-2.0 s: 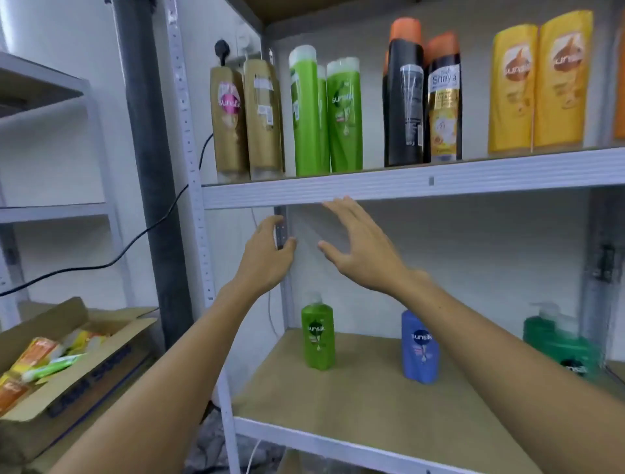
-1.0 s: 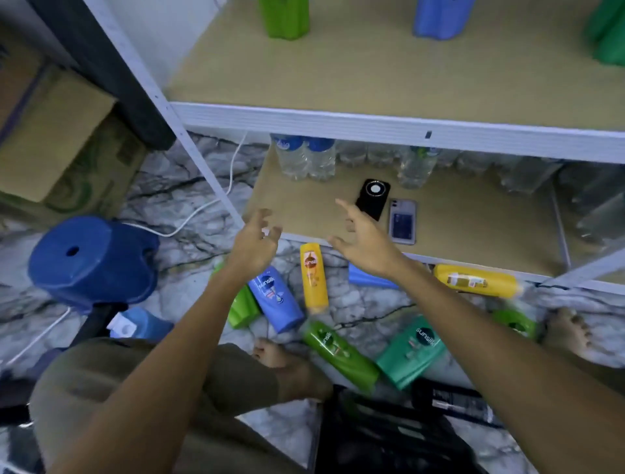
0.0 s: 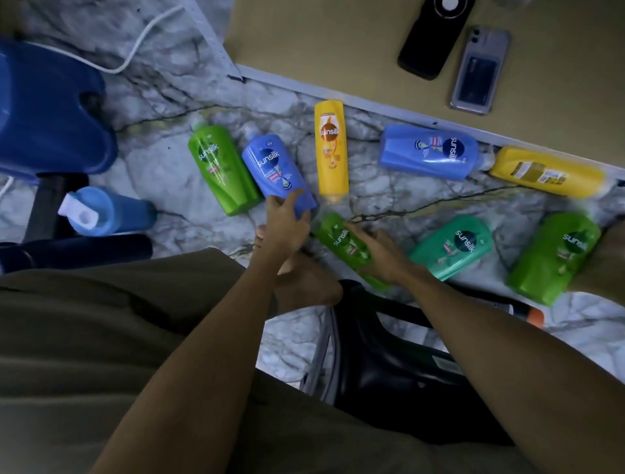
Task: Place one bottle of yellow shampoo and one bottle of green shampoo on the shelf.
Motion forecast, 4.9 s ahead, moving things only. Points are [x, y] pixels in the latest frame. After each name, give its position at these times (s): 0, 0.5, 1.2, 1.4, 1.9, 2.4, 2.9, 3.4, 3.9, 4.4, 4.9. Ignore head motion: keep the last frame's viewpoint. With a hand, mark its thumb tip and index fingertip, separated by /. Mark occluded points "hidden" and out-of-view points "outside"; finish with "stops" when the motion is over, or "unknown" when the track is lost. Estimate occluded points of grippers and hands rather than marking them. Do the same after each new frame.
slim green shampoo bottle: [350, 249] [357, 250] [398, 217] [401, 214] [409, 211] [458, 189] outside hidden hidden hidden hidden
yellow shampoo bottle: [331, 151] [331, 151] [330, 151] [330, 151] [347, 190] [386, 176] outside hidden hidden hidden hidden
left hand: [305, 214]/[300, 193] [309, 202]/[311, 184] [340, 182]/[340, 158] [347, 185]/[337, 152] [366, 220]/[351, 171] [415, 225]/[380, 158] [614, 183]/outside unknown
right hand: [355, 267]/[347, 221] [360, 274]/[353, 223] [393, 237]/[405, 191] [397, 235]/[409, 190] [403, 231]/[418, 189] [443, 210]/[475, 143] outside unknown

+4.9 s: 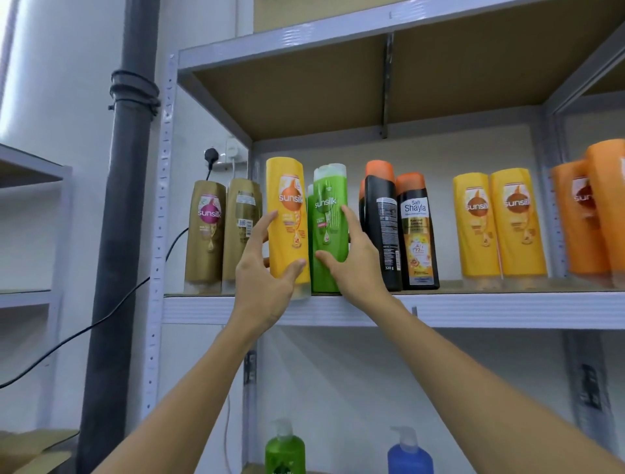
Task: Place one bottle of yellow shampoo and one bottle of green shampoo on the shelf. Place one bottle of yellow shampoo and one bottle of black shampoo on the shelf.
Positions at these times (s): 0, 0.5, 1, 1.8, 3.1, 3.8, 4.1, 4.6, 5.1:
slim green shampoo bottle: [331, 230] [323, 230] [322, 230] [318, 233] [318, 233] [318, 233] [318, 233] hidden hidden
yellow shampoo bottle: [288, 228] [278, 228] [282, 227] [423, 217] [483, 221] [483, 224] [483, 224] hidden hidden
left hand: [304, 260]/[276, 212] [294, 259]/[266, 214] [301, 261]/[270, 214] [460, 251]/[418, 201] [522, 270]/[479, 212] [530, 359]/[508, 316] outside outside outside
right hand: [317, 254]/[342, 204] [311, 272]/[337, 213] [314, 279]/[337, 225] [501, 281]/[517, 239] [551, 281]/[570, 230] [590, 369]/[596, 317] outside outside unknown

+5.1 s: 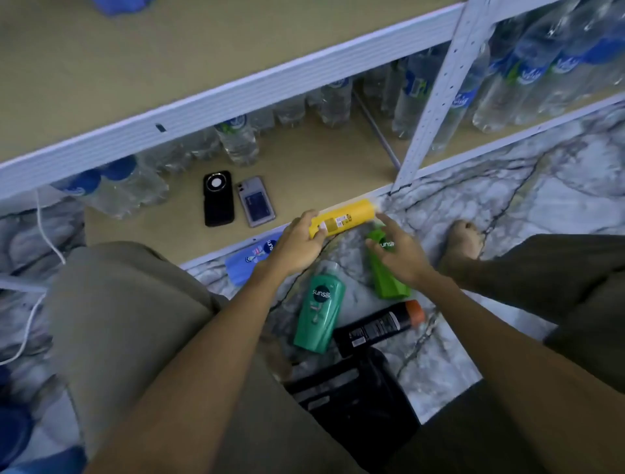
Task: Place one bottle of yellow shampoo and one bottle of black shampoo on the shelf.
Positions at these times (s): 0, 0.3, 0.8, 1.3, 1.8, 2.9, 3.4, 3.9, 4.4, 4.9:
yellow shampoo bottle: [344, 218] [344, 218] [350, 217] [350, 224] [354, 224] [360, 258] [363, 249] [367, 253] [362, 250] [346, 198]
black shampoo bottle with orange cap: [379, 327] [379, 327] [379, 327] [379, 327] [379, 327] [375, 326] [377, 326] [382, 325] [397, 304] [415, 215]
left hand: [324, 228]/[317, 213] [329, 232]/[325, 216] [333, 236]/[333, 215] [333, 247]/[335, 219] [340, 254]/[340, 221] [363, 256]/[364, 236] [366, 259]/[369, 227] [369, 259]/[375, 224] [366, 252]/[366, 210] [359, 188]/[352, 118]
right hand: [368, 241]/[377, 216] [377, 252]/[389, 232] [380, 268]/[394, 242] [380, 264]/[399, 240] [382, 270]/[399, 245] [383, 318]/[416, 305] [378, 318]/[416, 305] [388, 314]/[425, 303] [393, 293]/[432, 261] [400, 206]/[447, 140]

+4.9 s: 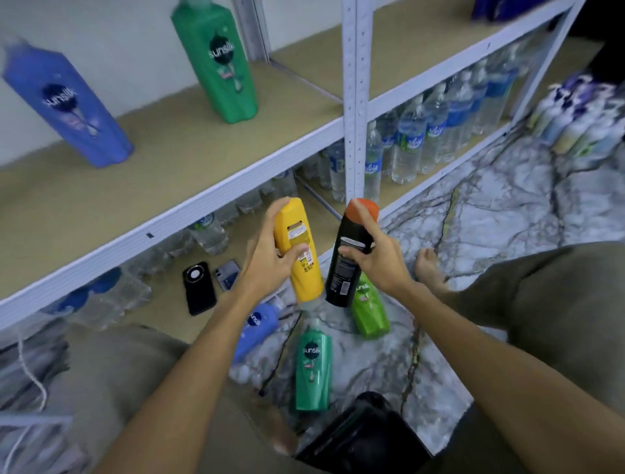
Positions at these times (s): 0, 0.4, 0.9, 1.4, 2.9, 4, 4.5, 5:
yellow shampoo bottle: [299, 253] [226, 148] hidden hidden hidden hidden hidden hidden
black shampoo bottle with orange cap: [351, 253] [295, 140] hidden hidden hidden hidden hidden hidden
left hand: [305, 244]/[287, 200] [241, 122]/[188, 44] unknown
right hand: [341, 250]/[355, 200] [282, 132]/[290, 38] unknown

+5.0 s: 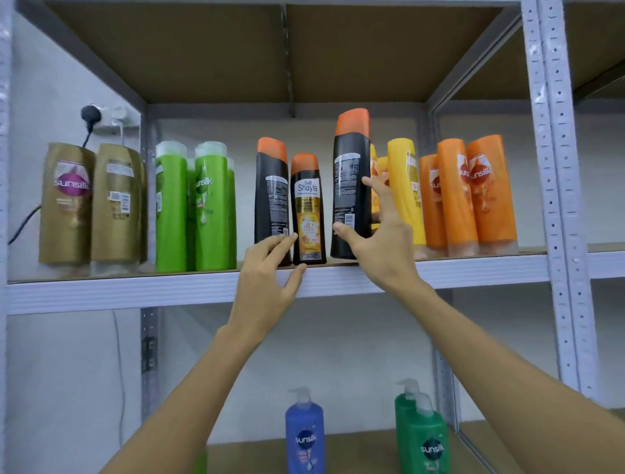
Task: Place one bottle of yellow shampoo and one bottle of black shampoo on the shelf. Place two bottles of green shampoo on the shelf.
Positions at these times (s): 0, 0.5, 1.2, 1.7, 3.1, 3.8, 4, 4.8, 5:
black shampoo bottle with orange cap: [352, 185] [315, 200] [310, 201] [311, 204] hidden hidden hidden hidden hidden
left hand: [299, 265]/[291, 235] [292, 263]/[275, 226] [287, 268]/[274, 236] [283, 336]/[281, 300] outside outside outside outside outside
right hand: [338, 225]/[365, 180] [314, 246]/[328, 196] [310, 254]/[321, 212] [330, 326]/[336, 284] outside outside outside outside outside

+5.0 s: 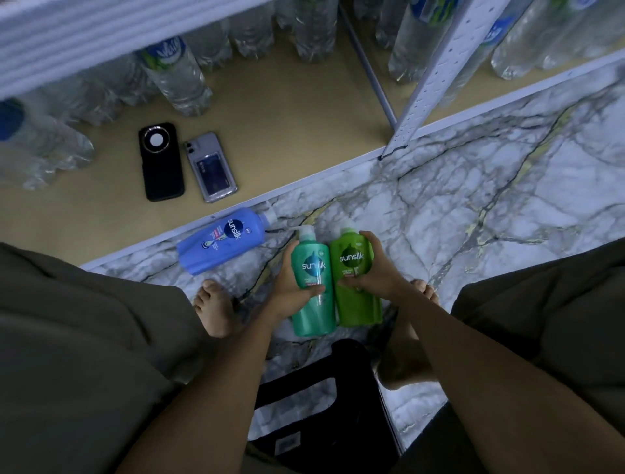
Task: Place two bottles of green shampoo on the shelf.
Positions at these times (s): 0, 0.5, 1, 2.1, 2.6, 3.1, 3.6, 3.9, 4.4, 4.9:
teal-green pump shampoo bottle: [311, 285] [288, 265] hidden hidden hidden hidden hidden hidden hidden hidden
lime-green pump shampoo bottle: [355, 277] [364, 251] hidden hidden hidden hidden hidden hidden hidden hidden
left hand: [325, 293]/[302, 244] [308, 262]/[270, 189] unknown
right hand: [342, 285]/[359, 235] [339, 255]/[364, 175] unknown

